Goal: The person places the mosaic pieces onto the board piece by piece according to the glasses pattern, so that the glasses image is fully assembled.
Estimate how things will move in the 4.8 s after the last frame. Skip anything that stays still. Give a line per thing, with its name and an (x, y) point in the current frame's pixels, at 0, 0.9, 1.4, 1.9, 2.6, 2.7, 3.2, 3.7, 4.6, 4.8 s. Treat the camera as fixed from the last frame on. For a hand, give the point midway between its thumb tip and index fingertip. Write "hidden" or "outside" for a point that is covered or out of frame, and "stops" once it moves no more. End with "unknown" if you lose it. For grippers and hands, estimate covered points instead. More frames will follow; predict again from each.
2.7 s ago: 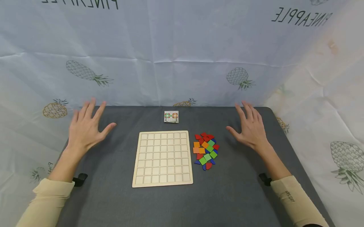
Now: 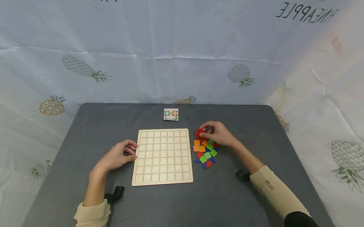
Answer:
red quarter-circle tile: (201, 131) (184, 139) stops
orange square tile: (205, 143) (205, 143) (205, 143) (205, 143) (205, 142) (205, 141) (206, 141) (206, 141) (180, 139) (177, 139)
right hand: (200, 134) (183, 141) (188, 138) (201, 137) (206, 144) (206, 143) (206, 143) (206, 143) (178, 142) (176, 141)

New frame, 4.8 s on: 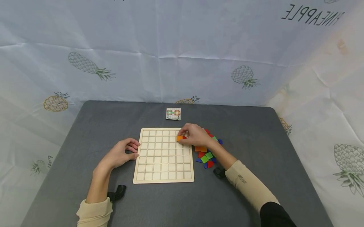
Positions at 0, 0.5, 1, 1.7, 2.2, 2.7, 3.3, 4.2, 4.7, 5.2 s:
red quarter-circle tile: hidden hidden (199, 134) (199, 134) (200, 133) (187, 133) (173, 137) stops
right hand: (178, 141) (180, 139) (198, 135) (198, 136) (198, 136) (185, 136) (170, 141) (174, 141) (193, 141) (198, 143)

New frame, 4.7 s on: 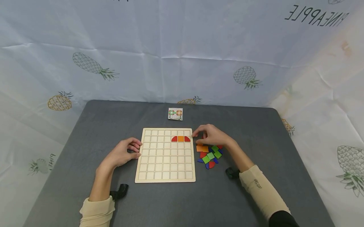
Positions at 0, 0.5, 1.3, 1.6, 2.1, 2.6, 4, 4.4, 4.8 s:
orange square tile: hidden (199, 142) (198, 140) (198, 140) (192, 140) (178, 145) (174, 145) stops
right hand: (194, 141) (200, 143) (199, 143) (200, 142) (193, 143) (180, 147) (191, 140) (206, 135) (208, 133)

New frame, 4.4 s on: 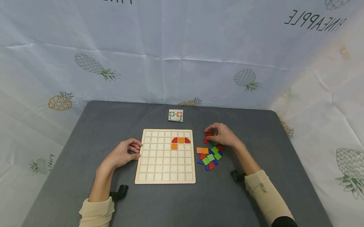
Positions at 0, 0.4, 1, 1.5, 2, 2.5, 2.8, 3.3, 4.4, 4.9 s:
red quarter-circle tile: (208, 134) (208, 132) (208, 132) (208, 132) (201, 133) (181, 147) (175, 150) stops
right hand: (207, 137) (208, 134) (208, 134) (208, 134) (200, 136) (180, 150) (174, 153) (174, 154) (179, 154) (198, 148)

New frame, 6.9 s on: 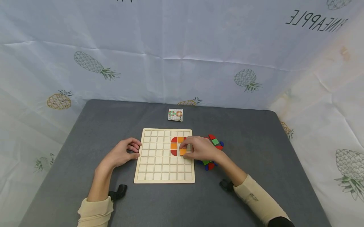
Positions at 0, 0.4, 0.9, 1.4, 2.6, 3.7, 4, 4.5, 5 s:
red quarter-circle tile: (205, 140) (205, 140) (205, 139) (205, 139) (201, 141) (187, 152) stops
right hand: (182, 155) (180, 156) (188, 149) (204, 141) (200, 145) (187, 155) (191, 151) (199, 151) (199, 150)

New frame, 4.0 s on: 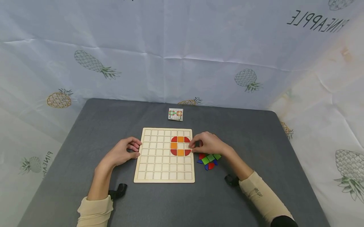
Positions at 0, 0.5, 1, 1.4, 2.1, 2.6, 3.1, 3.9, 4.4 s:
orange square tile: hidden (199, 150) (199, 147) (198, 146) (190, 146) stops
right hand: (191, 151) (199, 151) (199, 149) (199, 148) (190, 148) (187, 148) (188, 152) (200, 163) (200, 165)

